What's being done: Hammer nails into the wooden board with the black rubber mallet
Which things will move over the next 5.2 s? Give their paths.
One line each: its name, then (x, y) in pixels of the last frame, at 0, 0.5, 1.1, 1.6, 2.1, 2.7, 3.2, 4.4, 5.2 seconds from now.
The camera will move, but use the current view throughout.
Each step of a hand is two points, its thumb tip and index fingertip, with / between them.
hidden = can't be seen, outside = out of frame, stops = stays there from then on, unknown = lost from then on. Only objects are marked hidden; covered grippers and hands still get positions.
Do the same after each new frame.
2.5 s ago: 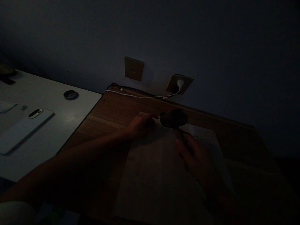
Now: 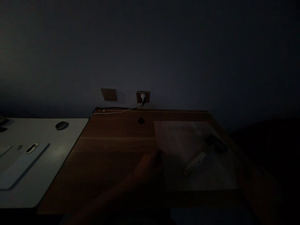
square wooden board: (193, 151) (212, 150) (165, 153) (153, 153) (150, 149) (145, 149) stops
left hand: (162, 164)/(165, 154) (197, 180)/(196, 173) (126, 190)/(135, 178) (107, 190)/(120, 173) (108, 184)/(118, 166) (134, 121)/(135, 120) (129, 126)/(135, 125) (134, 125)/(136, 128) (136, 121)/(137, 124)

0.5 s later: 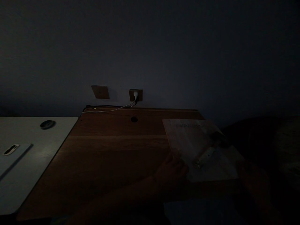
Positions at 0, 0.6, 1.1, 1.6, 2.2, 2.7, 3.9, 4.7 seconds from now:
square wooden board: (201, 147) (158, 151) (145, 152) (142, 148) (137, 148) stops
left hand: (187, 175)/(187, 169) (117, 190)/(127, 177) (98, 191)/(111, 173) (99, 184)/(109, 166) (126, 120)/(128, 119) (122, 125)/(128, 124) (127, 124)/(129, 127) (129, 120)/(130, 123)

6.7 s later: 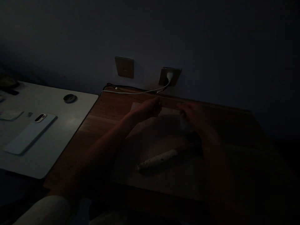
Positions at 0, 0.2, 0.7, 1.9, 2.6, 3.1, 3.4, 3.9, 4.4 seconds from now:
square wooden board: (164, 146) (164, 146) (164, 146) (164, 146) (164, 146) (164, 146) (164, 146) (167, 150) (139, 148)
left hand: (160, 101)/(158, 106) (163, 113)/(162, 113) (164, 116)/(163, 116) (175, 113)/(177, 119) (167, 130)/(173, 134) (167, 118)/(172, 115) (149, 123)/(151, 117) (129, 151)/(129, 140) (100, 139)/(98, 136)
right hand: (176, 103)/(180, 112) (171, 112)/(173, 119) (173, 117)/(172, 120) (171, 111)/(165, 108) (178, 106)/(176, 102) (180, 107)/(180, 102) (203, 118)/(204, 116) (218, 172)/(222, 173) (191, 169)/(194, 164)

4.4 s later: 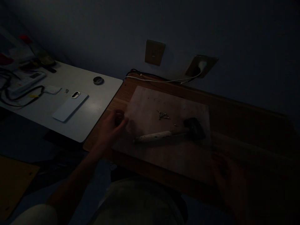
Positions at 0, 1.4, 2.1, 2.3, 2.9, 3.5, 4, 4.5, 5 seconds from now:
black rubber mallet: (172, 133) (172, 133) (217, 155) (220, 155) (238, 167) (235, 149) (216, 109) (199, 114) (194, 114)
square wooden board: (166, 129) (172, 138) (189, 141) stops
left hand: (128, 118)/(124, 116) (130, 132)/(135, 127) (170, 123)/(171, 118) (175, 119)/(173, 116) (172, 121)/(172, 120) (173, 113)/(175, 112) (170, 98)/(174, 97) (167, 104)/(172, 103) (167, 105)/(171, 102)
right hand: (210, 158)/(211, 155) (222, 162)/(221, 164) (201, 152)/(198, 145) (201, 149)/(195, 149) (215, 157)/(208, 158) (206, 138)/(206, 144) (195, 106)/(196, 103) (187, 114)/(186, 108) (183, 117)/(183, 108)

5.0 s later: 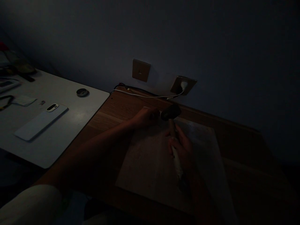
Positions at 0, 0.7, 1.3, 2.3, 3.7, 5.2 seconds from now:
black rubber mallet: (173, 139) (172, 139) (171, 140) (180, 139) (182, 140) (183, 141)
left hand: (154, 120)/(158, 118) (155, 122)/(160, 111) (154, 121)/(161, 111) (157, 125)/(158, 124) (152, 122)/(149, 121) (159, 122)/(163, 121)
right hand: (168, 136)/(168, 125) (165, 137)/(166, 124) (164, 137)/(166, 125) (173, 134)/(174, 129) (177, 133)/(177, 129) (179, 133)/(178, 131)

